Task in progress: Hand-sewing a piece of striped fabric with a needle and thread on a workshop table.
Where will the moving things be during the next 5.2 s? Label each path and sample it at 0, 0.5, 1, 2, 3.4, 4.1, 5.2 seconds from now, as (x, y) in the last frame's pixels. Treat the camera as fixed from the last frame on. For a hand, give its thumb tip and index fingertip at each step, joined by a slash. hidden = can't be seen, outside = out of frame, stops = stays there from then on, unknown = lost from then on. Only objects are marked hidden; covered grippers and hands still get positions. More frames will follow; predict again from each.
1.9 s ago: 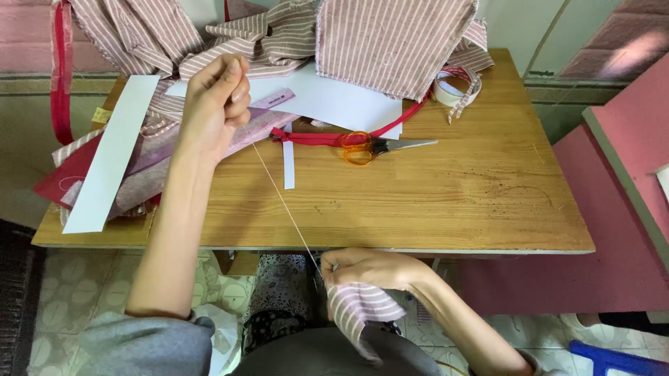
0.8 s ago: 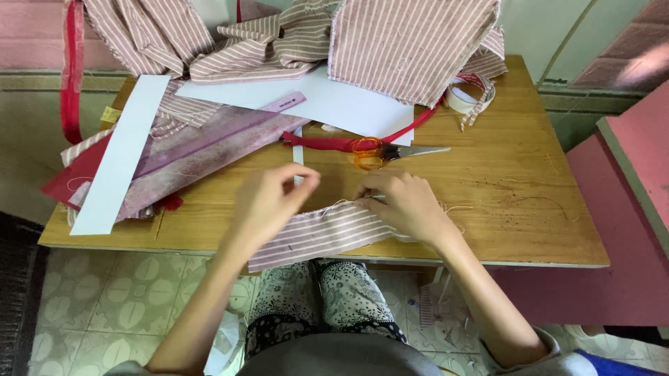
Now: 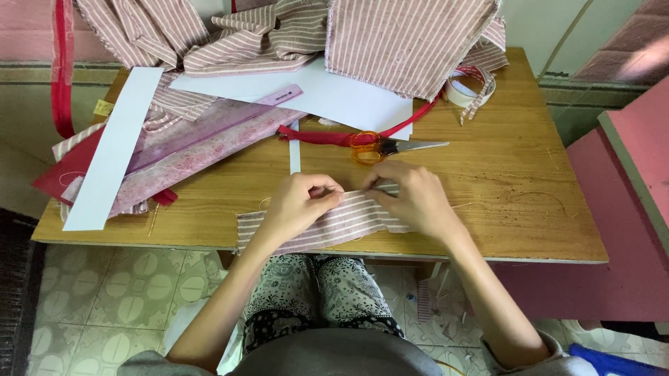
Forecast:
pink striped fabric strip: (338, 221) (333, 218) (334, 217) (337, 214) stops
sewing needle with thread: (341, 192) (335, 191) (333, 192) (332, 186) (337, 192) (328, 193) (327, 174)
left hand: (341, 198)/(343, 197) (336, 196)/(338, 198) (334, 197)/(335, 200) (329, 189)/(334, 191) (329, 197)/(331, 200) (332, 205)/(329, 211) (312, 173)/(319, 159)
right hand: (369, 196)/(363, 190) (371, 198)/(365, 181) (361, 197)/(365, 193) (343, 197)/(340, 200) (344, 200)/(344, 196) (349, 192)/(347, 189) (350, 194)/(344, 191)

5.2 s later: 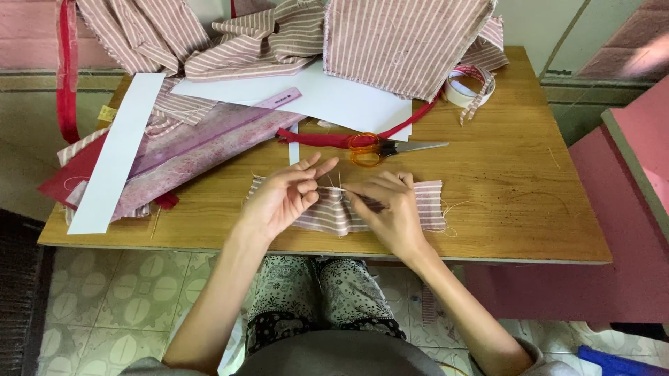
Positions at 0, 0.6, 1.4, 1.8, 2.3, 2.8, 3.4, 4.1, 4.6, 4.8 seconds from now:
pink striped fabric strip: (340, 211) (339, 201) (338, 212) (336, 228) (333, 237) (327, 252) (347, 226) (350, 221) stops
sewing needle with thread: (327, 175) (358, 234) (336, 170) (318, 133) (332, 102) (313, 88) (320, 124) (341, 205) (343, 203) (346, 200)
left hand: (312, 175)/(318, 161) (356, 244)/(356, 254) (336, 172)/(338, 178) (316, 127)/(319, 135) (329, 94)/(335, 106) (312, 82)/(317, 87) (318, 132)/(326, 127) (337, 210)/(342, 212) (339, 210)/(343, 213) (341, 206)/(341, 200)
right hand: (349, 195)/(344, 192) (347, 194)/(342, 193) (350, 196)/(345, 194) (333, 218)/(337, 220) (326, 229)/(326, 235) (315, 245)/(319, 251) (353, 214)/(347, 210) (355, 202)/(351, 206) (351, 204)/(350, 209) (349, 205)/(346, 209)

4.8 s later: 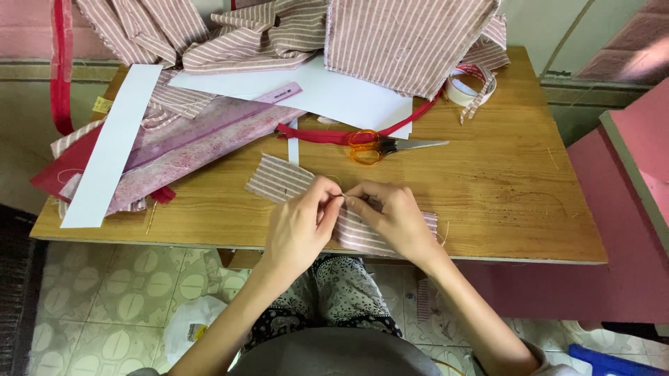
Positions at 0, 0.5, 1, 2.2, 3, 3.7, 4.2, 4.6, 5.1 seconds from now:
pink striped fabric strip: (347, 219) (343, 216) (339, 220) (339, 225) (339, 215) (338, 227) (338, 239) (327, 239) (327, 247)
sewing needle with thread: (342, 195) (341, 186) (342, 147) (370, 166) (344, 187) (320, 146) (317, 100) (254, 37) (295, 87)
left hand: (336, 201)/(337, 196) (349, 182)/(331, 199) (340, 144)/(344, 158) (381, 161)/(396, 170) (342, 189)/(344, 186) (320, 136)/(328, 153) (313, 99)/(331, 96) (255, 41)/(262, 22) (293, 79)/(307, 77)
right hand: (344, 201)/(342, 205) (352, 198)/(347, 197) (347, 200)/(342, 204) (343, 205)/(342, 203) (350, 194)/(349, 193) (337, 212)/(334, 211) (343, 213)/(346, 222) (336, 227)/(351, 234) (345, 228)/(346, 237)

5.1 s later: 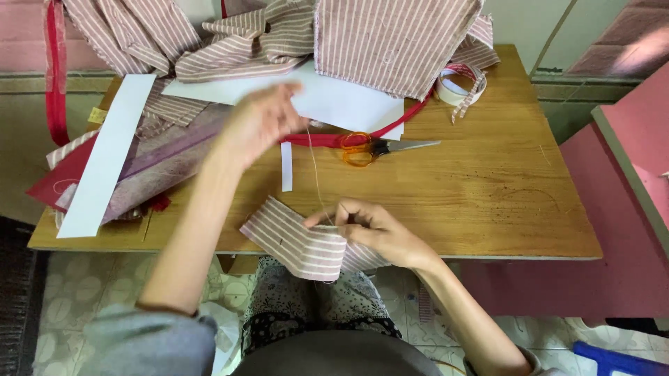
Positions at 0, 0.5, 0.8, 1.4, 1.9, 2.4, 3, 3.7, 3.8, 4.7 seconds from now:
pink striped fabric strip: (322, 249) (332, 236) (326, 230) (325, 230) (327, 227) (327, 224) (322, 229) (322, 227) (321, 227) (329, 229)
sewing needle with thread: (287, 92) (337, 204) (323, 205) (330, 204) (328, 203) (327, 203) (327, 204) (224, 100) (211, 88) (259, 148)
left hand: (285, 84)/(300, 82) (345, 212)/(339, 210) (324, 216)/(324, 210) (323, 216)/(327, 209) (321, 214)/(326, 208) (323, 216)/(326, 210) (327, 218)/(326, 211) (206, 114)/(225, 100) (195, 100)/(211, 87) (257, 148)/(264, 144)
right hand: (339, 229)/(341, 238) (339, 208)/(335, 210) (376, 216)/(375, 201) (389, 198)/(390, 195) (402, 192)/(404, 192) (406, 186)/(412, 177) (337, 213)/(335, 206) (333, 214)/(333, 208) stops

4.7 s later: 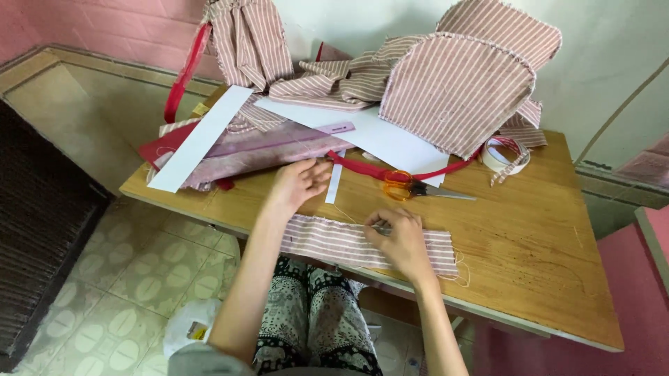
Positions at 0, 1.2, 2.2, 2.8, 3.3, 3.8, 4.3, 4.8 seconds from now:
sewing needle with thread: (317, 163) (357, 222) (352, 216) (358, 206) (367, 207) (360, 187) (369, 201) (352, 255)
left hand: (316, 162)/(321, 161) (349, 227)/(351, 231) (345, 210)/(348, 215) (352, 195)/(353, 212) (364, 202)/(372, 209) (355, 188)/(364, 194) (373, 196)/(387, 204) (346, 279)/(343, 265)
right hand: (361, 232)/(365, 229) (364, 231)/(367, 228) (366, 229)/(367, 224) (370, 223)/(371, 221) (371, 220)/(371, 218) (371, 220)/(370, 217) (370, 220)/(366, 218) (378, 221)/(373, 220)

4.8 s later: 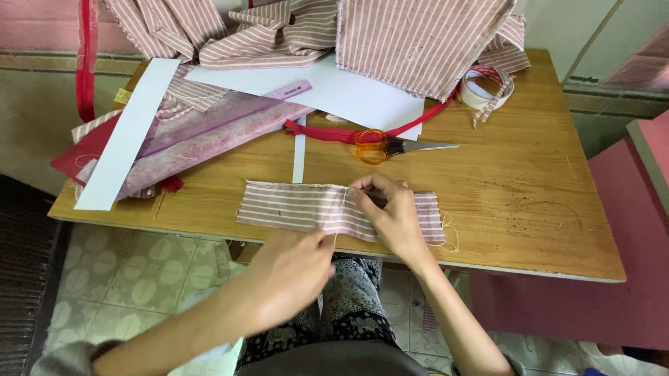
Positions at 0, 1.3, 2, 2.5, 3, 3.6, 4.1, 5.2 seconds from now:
pink striped fabric strip: (338, 210) (339, 240) (337, 249) (348, 233) (348, 236) (347, 235) (349, 234) (337, 229)
sewing needle with thread: (332, 238) (322, 79) (336, 52) (338, 205) (345, 215) (342, 216) (346, 210) (330, 180)
left hand: (330, 267)/(324, 250) (323, 82)/(339, 79) (335, 57)/(350, 50) (331, 209)/(339, 204) (345, 224)/(345, 221) (336, 224)/(341, 225) (339, 220)/(343, 221) (327, 183)/(311, 208)
right hand: (354, 194)/(350, 194) (345, 221)/(344, 225) (348, 228)/(360, 231) (354, 217)/(349, 207) (356, 218)/(356, 214) (355, 214)/(352, 212) (351, 220)/(347, 213) (358, 213)/(358, 214)

